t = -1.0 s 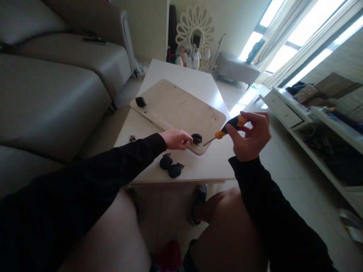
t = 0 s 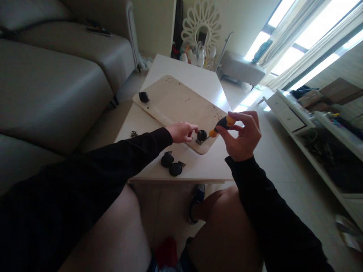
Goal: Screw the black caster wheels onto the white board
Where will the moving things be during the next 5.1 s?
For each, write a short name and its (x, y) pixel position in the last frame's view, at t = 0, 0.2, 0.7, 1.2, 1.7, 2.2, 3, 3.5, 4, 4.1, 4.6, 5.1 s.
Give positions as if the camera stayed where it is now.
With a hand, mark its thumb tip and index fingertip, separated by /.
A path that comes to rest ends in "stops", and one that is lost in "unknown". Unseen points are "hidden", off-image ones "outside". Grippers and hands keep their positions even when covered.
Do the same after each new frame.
yellow and black screwdriver: (220, 126) (219, 126) (218, 126) (218, 126) (218, 127) (215, 127) (216, 129) (216, 128) (216, 128) (216, 131) (215, 132) (214, 129)
right hand: (218, 128)/(227, 115) (217, 128)/(226, 115) (215, 128)/(224, 115) (216, 128)/(224, 115) (215, 128)/(224, 114) (216, 129)/(220, 115) (216, 127)/(219, 121) (218, 126)/(224, 123) (221, 124)/(224, 125) (217, 126)/(224, 129) (214, 128)/(224, 130) (218, 129)/(219, 123)

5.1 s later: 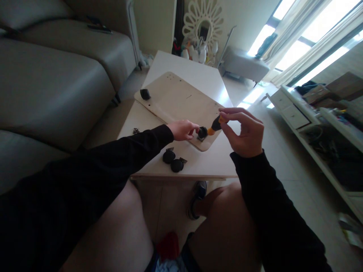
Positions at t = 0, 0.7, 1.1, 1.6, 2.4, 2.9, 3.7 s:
yellow and black screwdriver: (216, 125) (217, 127) (217, 124) (217, 125) (218, 125) (253, 121) (226, 146)
left hand: (192, 137)/(197, 135) (191, 137)/(197, 135) (191, 138)/(196, 135) (191, 137)/(196, 135) (191, 137)/(196, 135) (189, 137)/(194, 136) (176, 135)/(178, 130)
right hand: (220, 125)/(220, 119) (220, 125)/(219, 116) (221, 122)/(221, 113) (219, 123)/(222, 115) (222, 124)/(225, 115) (263, 109)/(271, 110) (230, 136)/(232, 138)

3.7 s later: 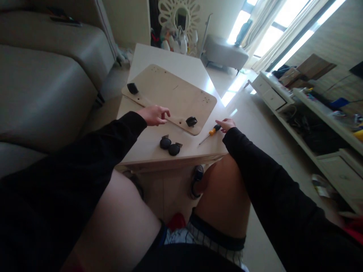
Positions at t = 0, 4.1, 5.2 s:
left hand: (168, 123)/(170, 118) (129, 102)/(130, 98) (128, 123)/(128, 124)
right hand: (218, 119)/(219, 121) (223, 104)/(225, 104) (213, 128)/(215, 127)

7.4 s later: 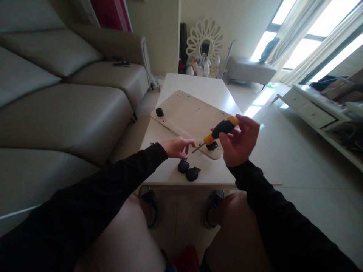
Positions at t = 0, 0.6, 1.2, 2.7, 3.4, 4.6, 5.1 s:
yellow and black screwdriver: (218, 131) (205, 134) (205, 134) (205, 134) (205, 133) (231, 121) (223, 124)
small metal screw: hidden (189, 155) (188, 155) (188, 156) (187, 157) (208, 139) (209, 146)
left hand: (183, 156)/(194, 150) (185, 156)/(189, 154) (185, 157)/(189, 153) (186, 157)/(193, 152) (186, 157)/(195, 149) (206, 164)/(215, 153) (208, 167)/(219, 151)
right hand: (219, 134)/(236, 118) (203, 139)/(212, 121) (203, 139)/(213, 121) (202, 139)/(213, 122) (203, 138)/(212, 120) (228, 122)/(244, 108) (221, 128)/(231, 111)

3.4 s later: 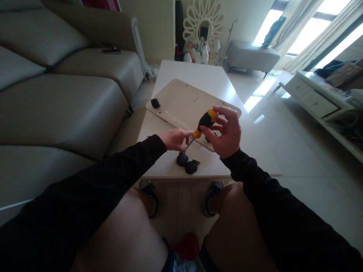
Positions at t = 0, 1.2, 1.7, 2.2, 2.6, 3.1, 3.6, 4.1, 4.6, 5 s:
yellow and black screwdriver: (204, 123) (233, 109) (224, 113) (218, 117) (218, 117) (217, 120) (218, 120) (218, 122) (221, 123) (217, 124)
small metal screw: (185, 150) (207, 130) (208, 138) hidden hidden hidden hidden hidden hidden hidden
left hand: (185, 150)/(194, 141) (205, 157)/(214, 145) (207, 159)/(219, 143) (212, 160)/(220, 144) (212, 159)/(222, 142) (212, 159)/(218, 150) (212, 160)/(219, 149) (212, 161)/(220, 144) stops
right hand: (202, 129)/(211, 109) (229, 112)/(247, 94) (221, 118)/(232, 98) (215, 121)/(221, 105) (216, 121)/(222, 105) (214, 124)/(217, 111) (219, 120)/(222, 111) (222, 118)/(225, 118) (225, 117)/(227, 115) (221, 118)/(220, 114)

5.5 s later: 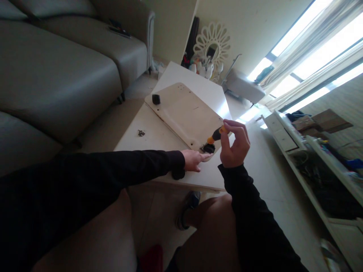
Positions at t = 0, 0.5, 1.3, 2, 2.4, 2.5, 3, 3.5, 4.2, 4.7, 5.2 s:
yellow and black screwdriver: (217, 134) (217, 135) (217, 136) (217, 134) (216, 135) (216, 135) (217, 136) (217, 137) (215, 136) (216, 136) (227, 132)
left hand: (199, 170)/(210, 156) (199, 170)/(211, 154) (199, 170)/(212, 153) (199, 170)/(212, 154) (199, 170)/(211, 155) (199, 170)/(211, 155) (199, 170)/(211, 155) (199, 171)/(212, 154) (199, 171)/(212, 155) (198, 171)/(209, 157) (188, 153)/(193, 151)
right hand: (223, 132)/(222, 128) (222, 133)/(224, 128) (220, 135)/(226, 132) (219, 136)/(226, 132) (219, 135)/(225, 131) (219, 135)/(224, 131) (218, 134)/(225, 132) (220, 134)/(225, 133) (219, 134)/(222, 133) (218, 134)/(225, 133) (226, 134)/(243, 127)

